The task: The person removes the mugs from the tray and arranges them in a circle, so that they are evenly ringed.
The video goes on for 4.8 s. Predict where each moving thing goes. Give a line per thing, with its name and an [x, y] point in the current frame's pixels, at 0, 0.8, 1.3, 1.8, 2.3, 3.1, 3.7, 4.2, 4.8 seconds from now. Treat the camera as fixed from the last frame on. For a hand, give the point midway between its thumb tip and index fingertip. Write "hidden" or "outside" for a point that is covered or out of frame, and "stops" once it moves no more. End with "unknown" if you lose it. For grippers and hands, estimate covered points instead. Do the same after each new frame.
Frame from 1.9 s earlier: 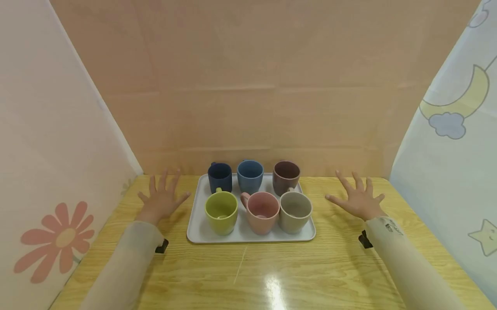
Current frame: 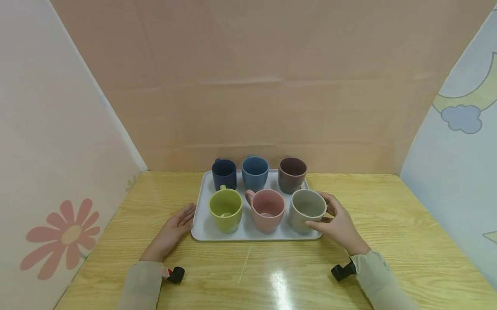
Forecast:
light gray mug: [307, 211] [344, 182] [351, 176] stops
brownish purple mug: [292, 175] [292, 175] [292, 175] [292, 175] [292, 175] [292, 175] [292, 175] [302, 180] [325, 184]
right hand: [316, 209] [356, 178] [362, 172] [367, 172] [357, 170] [302, 172] [299, 172] [310, 177] [336, 181]

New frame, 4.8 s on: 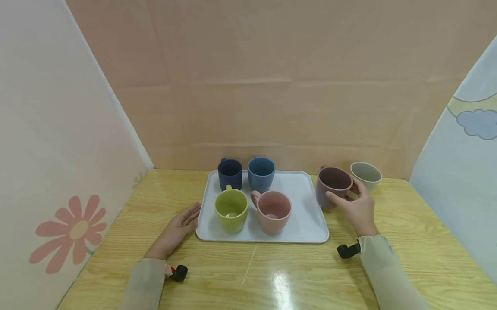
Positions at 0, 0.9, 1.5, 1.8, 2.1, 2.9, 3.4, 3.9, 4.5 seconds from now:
brownish purple mug: [333, 187] [346, 193] stops
pink mug: [273, 212] [273, 212] [273, 212] [273, 212] [273, 212] [274, 212] [275, 213] [301, 207] [362, 189]
right hand: [344, 184] [356, 190] [366, 185] [354, 185] [324, 193] [281, 209] [283, 210] [313, 202] [379, 183]

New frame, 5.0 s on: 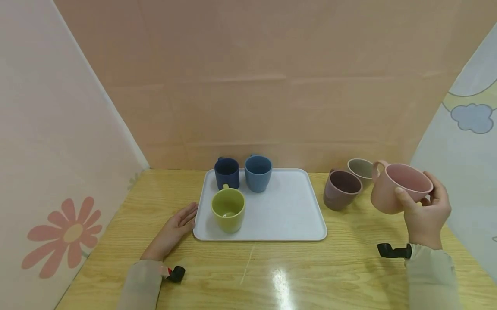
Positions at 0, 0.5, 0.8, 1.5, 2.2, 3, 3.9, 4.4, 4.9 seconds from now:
pink mug: [399, 189] [402, 195] [397, 196] [390, 197] stops
lime green mug: [228, 210] [228, 210] [228, 210] [228, 210] [228, 210] [228, 210] [229, 209] [231, 209] [249, 212]
right hand: [420, 180] [422, 189] [414, 192] [408, 193] [409, 179] [289, 199] [232, 209] [232, 208] [253, 211]

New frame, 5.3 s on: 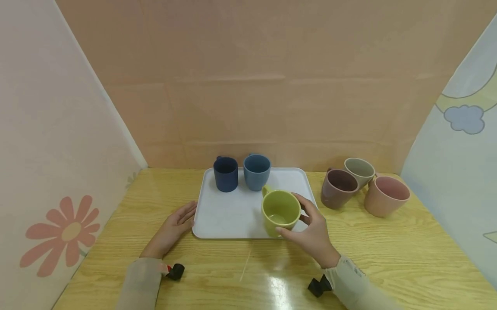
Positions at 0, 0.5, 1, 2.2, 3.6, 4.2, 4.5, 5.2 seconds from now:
lime green mug: [280, 214] [318, 217] [349, 226] [357, 218] [345, 213] stops
light blue mug: [257, 172] [257, 172] [257, 172] [257, 172] [257, 172] [257, 172] [257, 172] [263, 185]
right hand: [288, 213] [331, 217] [364, 226] [369, 218] [286, 181] [263, 169] [262, 166] [269, 178]

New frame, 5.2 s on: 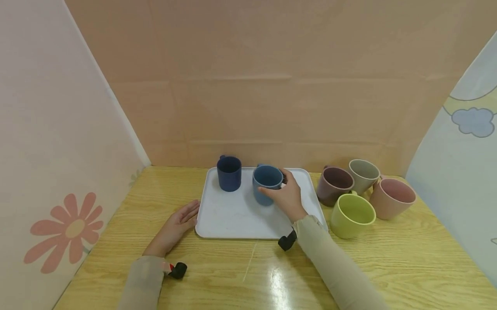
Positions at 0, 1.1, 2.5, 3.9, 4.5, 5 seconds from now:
light blue mug: [267, 185] [384, 218] [411, 233] [412, 224] stops
right hand: [272, 178] [401, 213] [432, 229] [379, 197] [280, 183] [245, 178]

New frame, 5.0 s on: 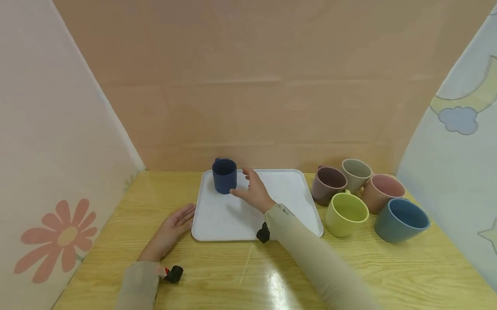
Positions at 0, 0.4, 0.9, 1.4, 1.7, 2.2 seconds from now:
navy blue mug: [224, 176] [224, 176] [226, 177] [231, 189] [245, 197] [289, 217]
right hand: [240, 179] [231, 171] [227, 172] [234, 184] [247, 192] [297, 210]

